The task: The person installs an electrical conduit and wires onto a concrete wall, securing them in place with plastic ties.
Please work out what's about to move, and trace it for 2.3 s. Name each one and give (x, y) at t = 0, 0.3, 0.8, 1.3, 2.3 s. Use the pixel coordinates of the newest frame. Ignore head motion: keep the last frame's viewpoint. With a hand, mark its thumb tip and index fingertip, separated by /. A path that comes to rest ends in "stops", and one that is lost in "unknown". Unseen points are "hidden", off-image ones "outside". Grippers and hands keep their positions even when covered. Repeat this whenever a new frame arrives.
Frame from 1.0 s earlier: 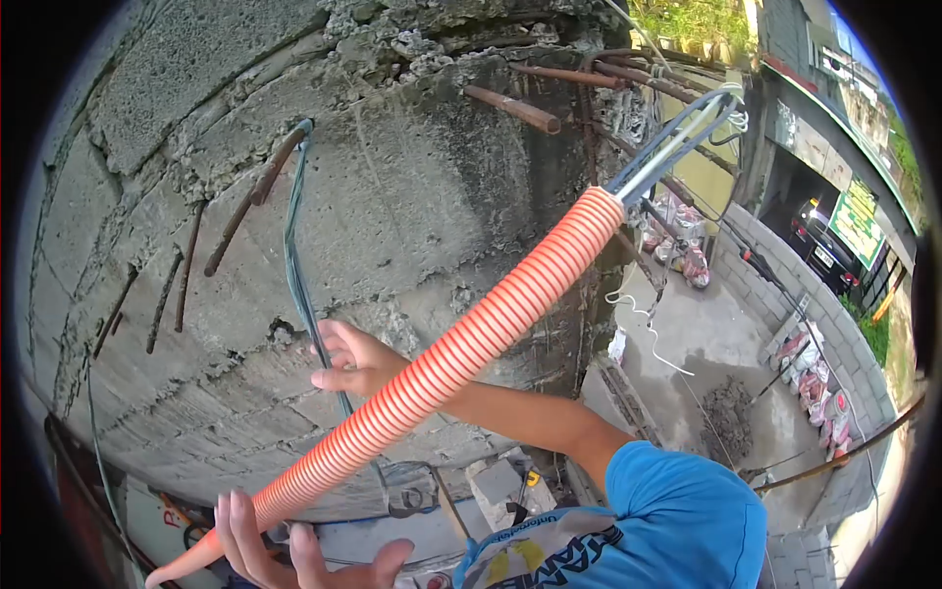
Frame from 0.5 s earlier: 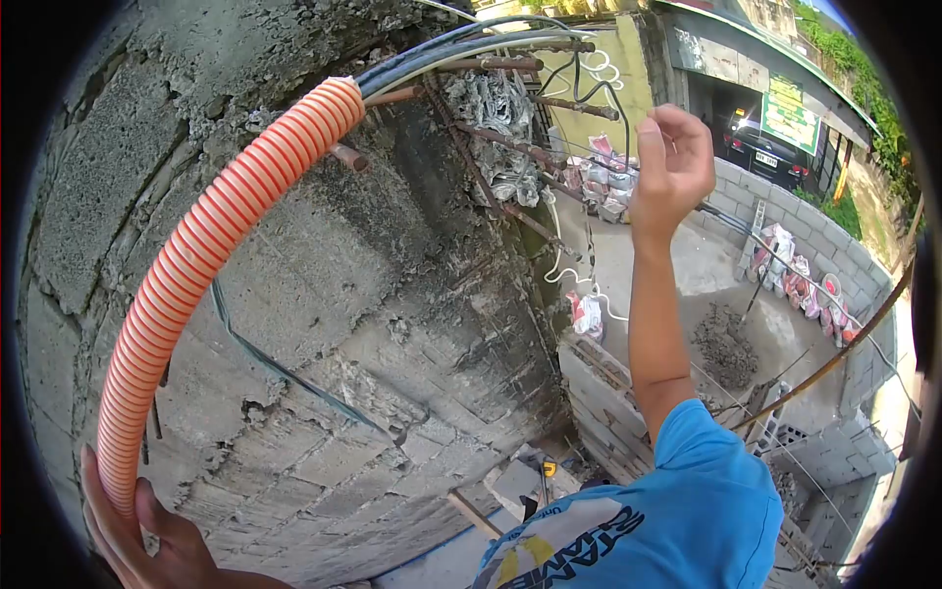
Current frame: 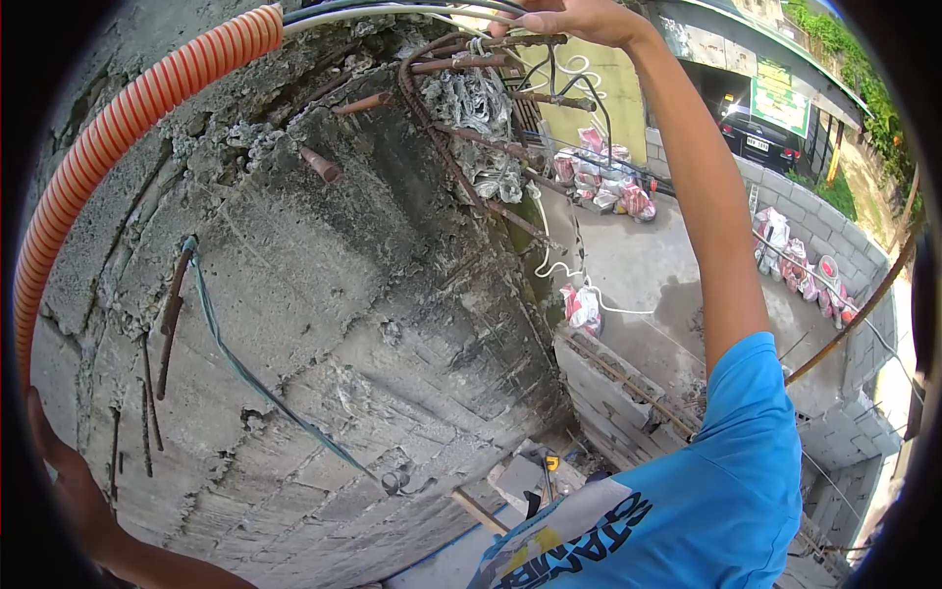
orange corrugated conduit with wires: (81, 169) (115, 159) (98, 184) (125, 522) hidden
right hand: (524, 21)/(504, 10) (490, 21)/(489, 16) (458, 17)/(464, 10) (441, 2)/(446, 2) unknown

